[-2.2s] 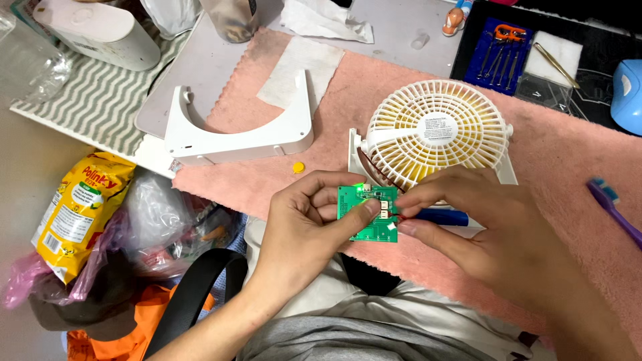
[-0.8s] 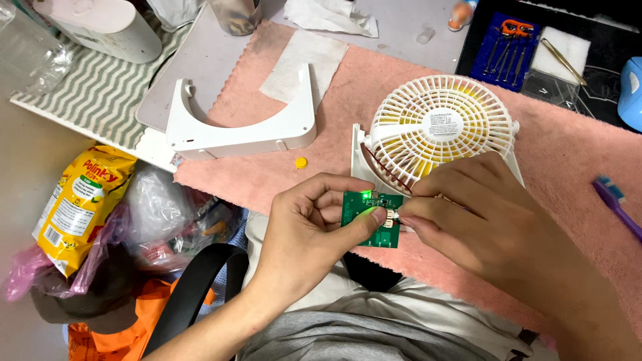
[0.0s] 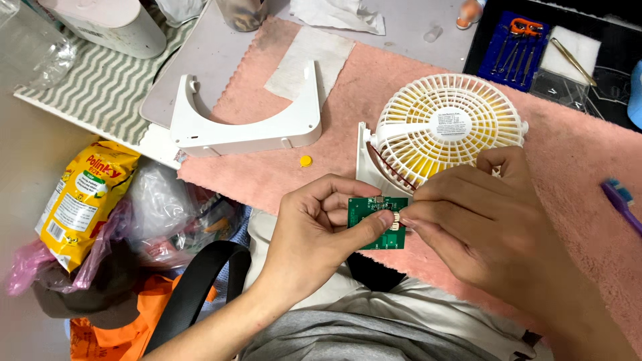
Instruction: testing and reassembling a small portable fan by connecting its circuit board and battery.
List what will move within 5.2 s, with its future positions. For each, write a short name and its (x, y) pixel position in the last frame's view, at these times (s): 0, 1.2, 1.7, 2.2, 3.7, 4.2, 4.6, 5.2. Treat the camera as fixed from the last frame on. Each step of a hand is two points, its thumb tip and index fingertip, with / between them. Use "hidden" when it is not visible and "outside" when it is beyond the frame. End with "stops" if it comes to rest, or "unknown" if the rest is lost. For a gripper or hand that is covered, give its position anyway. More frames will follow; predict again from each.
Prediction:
green circuit board: (377, 223) (377, 223) (378, 213) (376, 209) (377, 218) (378, 218) (378, 217) (370, 221)
left hand: (389, 220)/(378, 199) (389, 221)/(379, 199) (365, 204)/(379, 183) (361, 201)/(376, 178) (376, 256)/(373, 187) (376, 256)/(375, 186) (376, 256)/(376, 185) (365, 256)/(368, 191)
right hand: (407, 204)/(409, 221) (414, 210)/(420, 228) (423, 210)/(420, 212) (398, 246)/(398, 187) (394, 265)/(422, 209) (406, 256)/(427, 221) (400, 256)/(425, 230) (463, 235)/(486, 216)

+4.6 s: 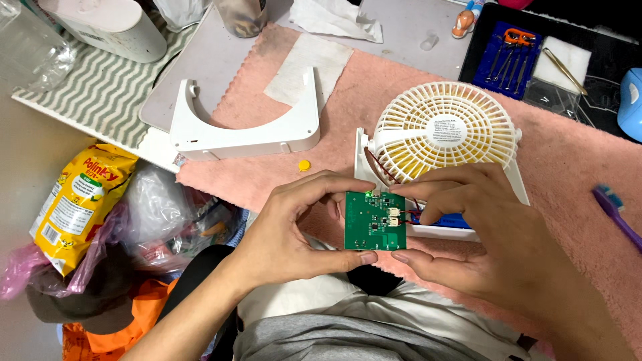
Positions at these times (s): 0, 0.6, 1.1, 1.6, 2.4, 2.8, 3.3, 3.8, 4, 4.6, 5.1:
green circuit board: (375, 221) (367, 225) (361, 227) (362, 224) (361, 233) (343, 215) (351, 223) (350, 221) (350, 220) (344, 223) (313, 199)
red and black wire with white plug: (403, 213) (403, 213) (403, 213) (402, 216) (389, 223) (418, 201) (381, 250) stops
left hand: (372, 258)/(373, 189) (362, 259)/(365, 195) (357, 264)/(360, 198) (357, 260)/(356, 197) (364, 229)/(375, 203) (349, 209)/(357, 187) (357, 224)/(365, 196) (357, 221)/(365, 193) (356, 218)/(363, 192) (352, 222)/(361, 197) (322, 196)/(330, 168)
right hand: (397, 259)/(420, 233) (457, 238)/(479, 220) (514, 159)/(532, 169) (412, 230)/(401, 214) (396, 219)/(399, 233) (432, 192)/(429, 198) (389, 236)/(381, 223) (393, 216)/(387, 227) (396, 207)/(391, 225) (391, 210)/(384, 227) (402, 197)/(400, 208)

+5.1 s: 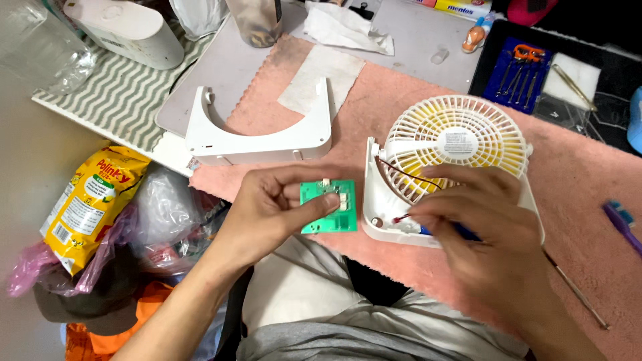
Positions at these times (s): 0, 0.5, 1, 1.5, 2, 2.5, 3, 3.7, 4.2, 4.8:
green circuit board: (328, 207) (360, 240) (362, 242) (364, 245) (362, 247) (362, 250) (367, 252) (370, 249) (378, 239) (376, 236)
left hand: (337, 203)/(345, 176) (369, 239)/(372, 214) (373, 244)/(380, 218) (375, 247)/(382, 224) (373, 252)/(380, 228) (375, 251)/(380, 232) (378, 257)/(384, 231) (386, 250)/(392, 230) (389, 238)/(399, 215) (389, 236)/(396, 216)
right hand: (417, 207)/(415, 217) (395, 231)/(397, 232) (402, 237)/(398, 243) (402, 241)/(400, 253) (394, 242)/(393, 252) (386, 243)/(385, 249) (398, 252)/(401, 257) (401, 245)/(403, 250) (423, 243)/(418, 246) (478, 239)/(442, 246)

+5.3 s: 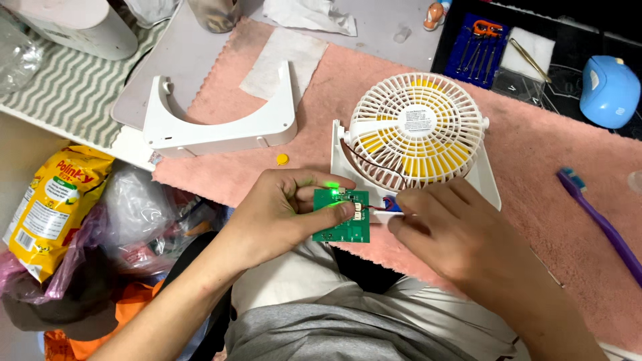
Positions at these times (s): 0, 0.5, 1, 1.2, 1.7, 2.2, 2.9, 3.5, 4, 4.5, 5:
green circuit board: (341, 216) (345, 220) (345, 221) (344, 221) (342, 225) (346, 223) (345, 229) (331, 224) (320, 195) (320, 198) (329, 208)
blue cylindrical battery: (395, 205) (401, 204) (408, 203) (408, 203) (408, 203) (408, 203) (408, 203) (408, 203) (412, 201) (410, 199) (405, 196)
red and black wire with white plug: (360, 225) (364, 216) (363, 216) (361, 216) (361, 220) (363, 220) (364, 227) (351, 211) stops
left hand: (354, 212)/(361, 195) (352, 224)/(358, 191) (354, 225)/(362, 192) (356, 223)/(363, 193) (354, 227)/(360, 198) (356, 227)/(363, 198) (358, 233)/(367, 206) (345, 226)/(355, 184) (343, 233)/(349, 173) (344, 227)/(343, 176) (357, 240)/(346, 186)
right hand: (403, 217)/(397, 217) (383, 216)/(376, 212) (383, 214)/(377, 210) (381, 211)/(373, 210) (378, 215)/(390, 200) (380, 216)/(377, 208) (390, 223)/(380, 224) (417, 209)/(420, 185) (422, 210)/(416, 187) (412, 219)/(403, 197) (378, 214)/(377, 204)

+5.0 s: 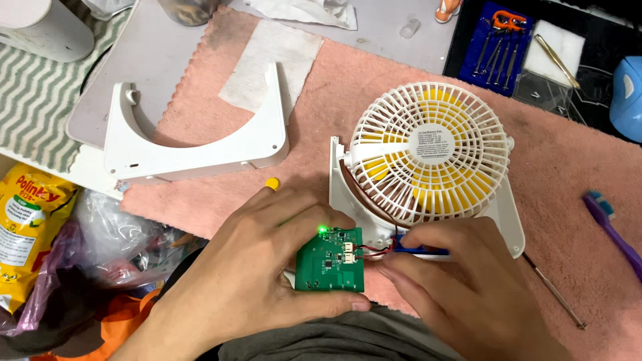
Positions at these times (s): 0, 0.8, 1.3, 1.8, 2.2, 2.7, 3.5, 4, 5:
green circuit board: (330, 260) (334, 288) (327, 262) (363, 298) (363, 298) (363, 298) (375, 304) (394, 309) (402, 323)
white portable fan with yellow blades: (429, 158) (429, 158) (427, 163) (428, 168) (427, 170) (427, 177) (436, 177) (453, 178) (454, 183)
blue cylindrical battery: (421, 246) (410, 246) (425, 248) (425, 248) (425, 248) (425, 248) (441, 260) (459, 268) (453, 280)
red and black wire with white plug: (362, 258) (362, 258) (362, 258) (362, 258) (362, 258) (362, 258) (392, 299) (406, 319) (416, 340)
left hand: (367, 311)/(351, 238) (368, 340)/(332, 267) (349, 308)/(330, 240) (356, 262)/(336, 204) (330, 205)/(333, 148) (333, 183)/(341, 125) (359, 170)/(340, 110) (374, 180)/(369, 109) (367, 196)/(352, 92)
right hand: (389, 265)/(387, 254) (385, 271)/(371, 254) (464, 247)/(409, 95) (453, 233)/(369, 111) (432, 236)/(378, 96) (429, 223)/(387, 73) (447, 241)/(400, 92) (475, 238)/(440, 66) (481, 255)/(433, 73)

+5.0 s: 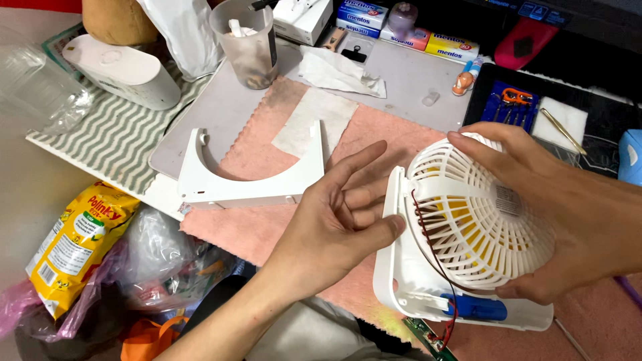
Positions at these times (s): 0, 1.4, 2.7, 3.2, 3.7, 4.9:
green circuit board: (429, 339) (432, 340) (440, 333) (450, 339) (454, 342) (447, 344)
white portable fan with yellow blades: (473, 223) (467, 215) (461, 210) (464, 213) (476, 220) (469, 228)
blue cylindrical battery: (475, 308) (473, 304) (466, 290) (473, 292) (486, 311) (489, 323)
red and black wire with white plug: (442, 340) (443, 337) (453, 312) (476, 311) (505, 337) (475, 330)
left hand: (400, 225)/(390, 145) (396, 215)/(383, 158) (390, 182)/(393, 169) (386, 176)/(392, 162) (383, 173)/(392, 152) (370, 184)/(372, 149)
right hand: (503, 297)/(454, 135) (476, 289)/(452, 138) (577, 171)/(555, 152) (575, 227)/(541, 191) (589, 266)/(621, 196) (587, 282)/(613, 226)

